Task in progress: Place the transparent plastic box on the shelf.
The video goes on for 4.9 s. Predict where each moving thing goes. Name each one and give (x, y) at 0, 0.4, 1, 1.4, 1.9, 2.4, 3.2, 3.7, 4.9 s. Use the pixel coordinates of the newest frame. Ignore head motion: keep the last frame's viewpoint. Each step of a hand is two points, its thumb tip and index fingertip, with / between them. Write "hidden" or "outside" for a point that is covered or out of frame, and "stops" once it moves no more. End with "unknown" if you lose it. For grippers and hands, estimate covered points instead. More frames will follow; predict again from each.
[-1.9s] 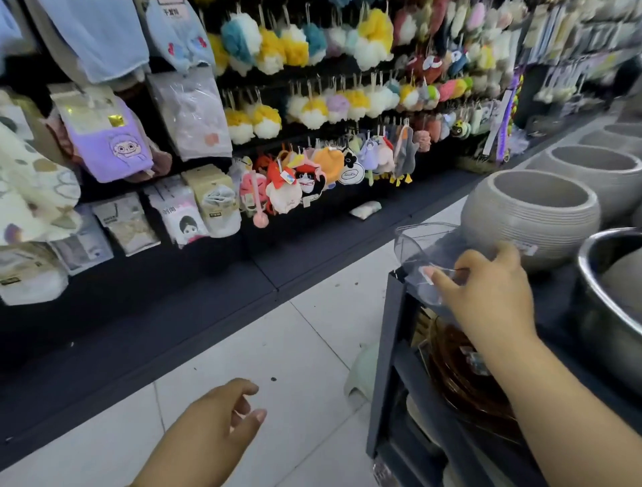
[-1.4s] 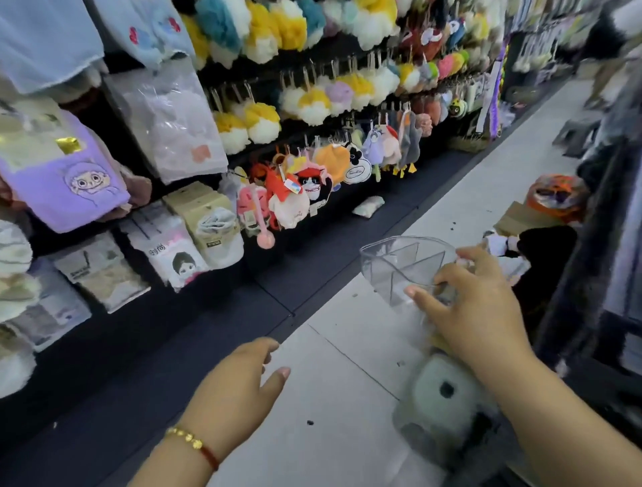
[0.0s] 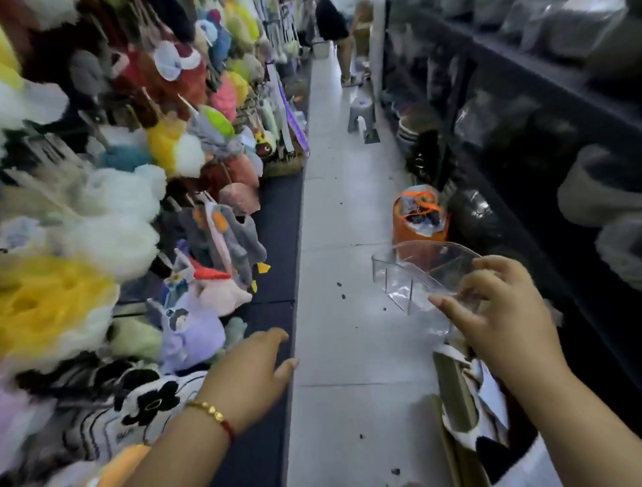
clear plastic divided box: (425, 281) (391, 175) (370, 93) (368, 69) (346, 48) (343, 39) (307, 33) (296, 44) (300, 94)
left hand: (297, 354)/(290, 332) (314, 202)/(309, 201) (309, 98)/(306, 97) (317, 74)/(314, 76) (314, 62)/(311, 63) (314, 45)/(311, 47) (295, 40)/(291, 42) (293, 50)/(290, 53) (298, 97)/(294, 101)
right hand: (430, 303)/(456, 305) (387, 163)/(401, 163) (359, 76)/(368, 81) (362, 53)/(368, 53) (345, 40)/(350, 37) (342, 31)/(346, 28) (310, 29)/(313, 26) (300, 42)/(302, 41) (296, 94)/(293, 94)

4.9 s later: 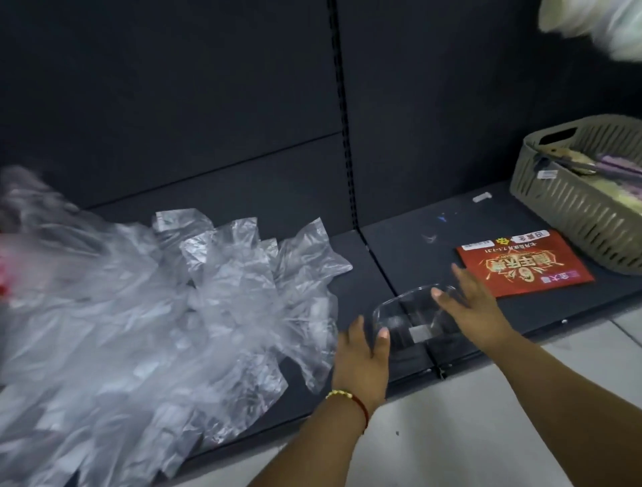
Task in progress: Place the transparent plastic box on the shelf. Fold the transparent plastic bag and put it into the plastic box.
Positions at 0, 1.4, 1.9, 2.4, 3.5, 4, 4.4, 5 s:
clear plastic divided box: (416, 321) outside stops
transparent plastic bag: hidden (184, 373) (180, 457) (248, 456) outside (149, 475) (210, 442) (313, 415)
left hand: (382, 326)/(359, 312) outside/(65, 276) outside/(192, 392) (169, 340)/(180, 313) outside/(6, 390) outside outside/(52, 359) (109, 386)/(127, 334)
right hand: (430, 288)/(450, 262) (208, 402)/(285, 252) (281, 359)/(283, 323) (349, 346)/(323, 373) (448, 318)/(450, 304) unknown

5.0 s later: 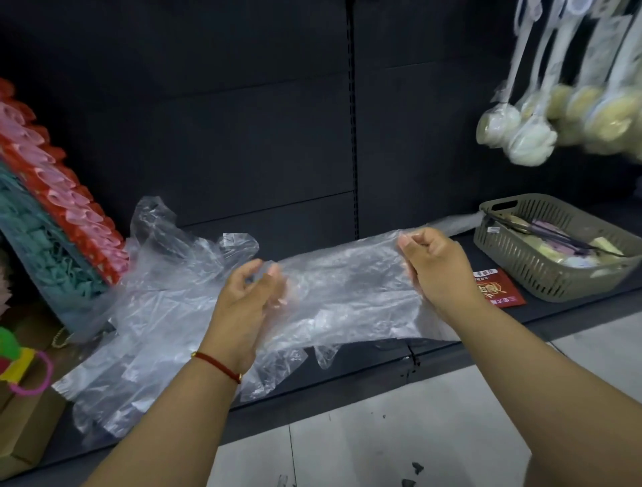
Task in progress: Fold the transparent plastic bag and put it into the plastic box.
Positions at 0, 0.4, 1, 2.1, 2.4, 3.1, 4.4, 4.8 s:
transparent plastic bag: (346, 293) (332, 299) (324, 295) (322, 283) (318, 283) (327, 325) (334, 309) (343, 328)
left hand: (278, 270)/(274, 260) (276, 279)/(274, 259) (262, 269)/(265, 274) (280, 301)/(278, 274) (268, 295)/(267, 269) (281, 280)/(280, 278) (334, 294)/(328, 307) (309, 266)/(318, 269)
right hand: (401, 235)/(401, 251) (384, 254)/(379, 243) (382, 255)/(384, 265) (373, 273)/(368, 260) (372, 285)/(368, 259) (342, 344)/(342, 338) (339, 290)/(338, 305) (344, 284)/(343, 304)

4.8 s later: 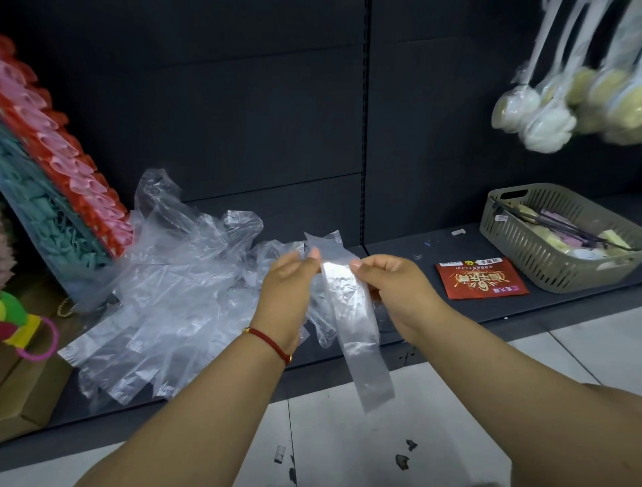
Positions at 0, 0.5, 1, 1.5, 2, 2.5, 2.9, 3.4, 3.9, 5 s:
transparent plastic bag: (349, 306) (353, 298) (348, 299) (356, 290) (340, 262) (348, 275) (342, 283) (343, 247) (347, 258) (369, 281)
left hand: (318, 243)/(326, 246) (297, 231)/(352, 255) (347, 279)/(353, 255) (359, 283)/(349, 297) (345, 278)/(343, 285) (351, 295)/(339, 291) (342, 280)/(335, 290) (337, 263)/(343, 268) (338, 261)/(341, 263) (356, 251)/(358, 281)
right hand: (352, 262)/(350, 283) (353, 263)/(359, 275) (348, 265)/(349, 272) (359, 247)/(369, 249) (364, 246)/(337, 298) (348, 288)/(344, 258) (343, 297)/(346, 247) (357, 257)/(354, 266) (357, 256)/(360, 268) (372, 246)/(374, 268)

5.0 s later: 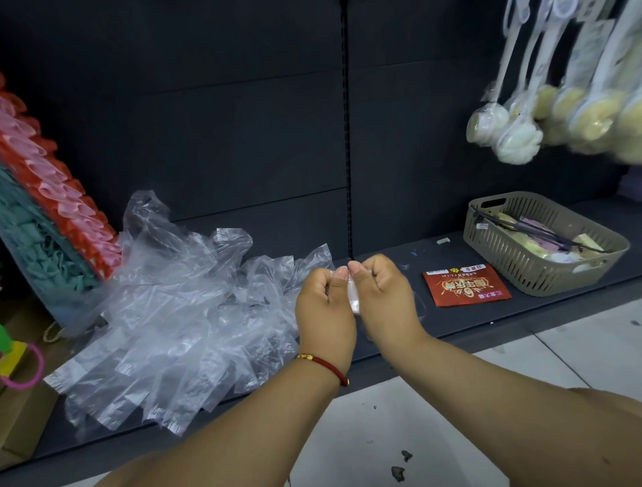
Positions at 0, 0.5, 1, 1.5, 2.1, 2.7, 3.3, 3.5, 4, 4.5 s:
transparent plastic bag: (352, 293) (383, 274) (374, 291) (371, 319) (370, 316) hidden hidden hidden hidden (370, 318)
transparent plastic bag: hidden hidden hidden hidden (295, 304) (325, 292) (334, 301) (328, 316) (299, 318) (292, 325)
left hand: (338, 265)/(341, 294) (339, 246)/(343, 261) (356, 284)/(359, 290) (361, 312)/(367, 315) (310, 300)/(291, 288) (303, 259)/(299, 267) (262, 239)/(262, 257) (245, 236)/(246, 257) (216, 254)/(224, 273) (215, 258)/(218, 272)
right hand: (353, 259)/(356, 280) (383, 252)/(387, 262) (386, 286)/(387, 292) (380, 308)/(383, 315) (376, 314)/(377, 317) (335, 269)/(347, 242) (362, 229)/(372, 244) (359, 254)/(368, 261) (360, 259)/(356, 287) (386, 247)/(403, 268)

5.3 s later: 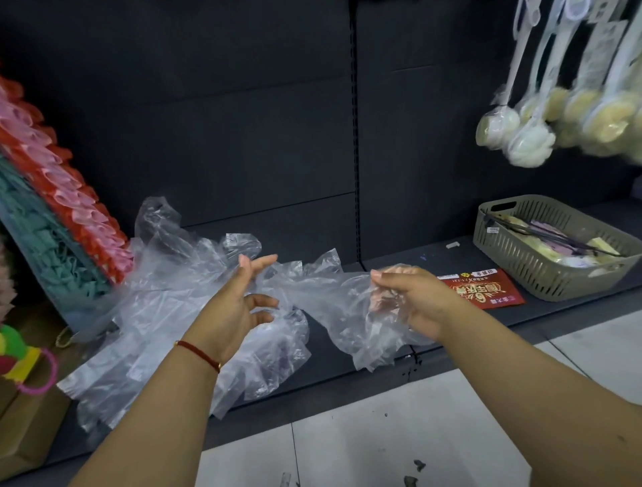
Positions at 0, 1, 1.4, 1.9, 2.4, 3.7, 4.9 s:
transparent plastic bag: (336, 306) (315, 297) (314, 302) (300, 311) (315, 282) (329, 295) (320, 283)
left hand: (249, 252)/(279, 255) (240, 290)/(245, 287) (237, 288)/(240, 287) (215, 271)/(224, 283) (224, 247)/(237, 260) (267, 286)/(268, 274) (260, 269)/(252, 254)
right hand: (367, 277)/(371, 285) (398, 253)/(394, 243) (371, 303)/(366, 282) (398, 275)/(406, 271) (359, 295)/(364, 283) (380, 271)/(377, 256) (375, 266)/(371, 250)

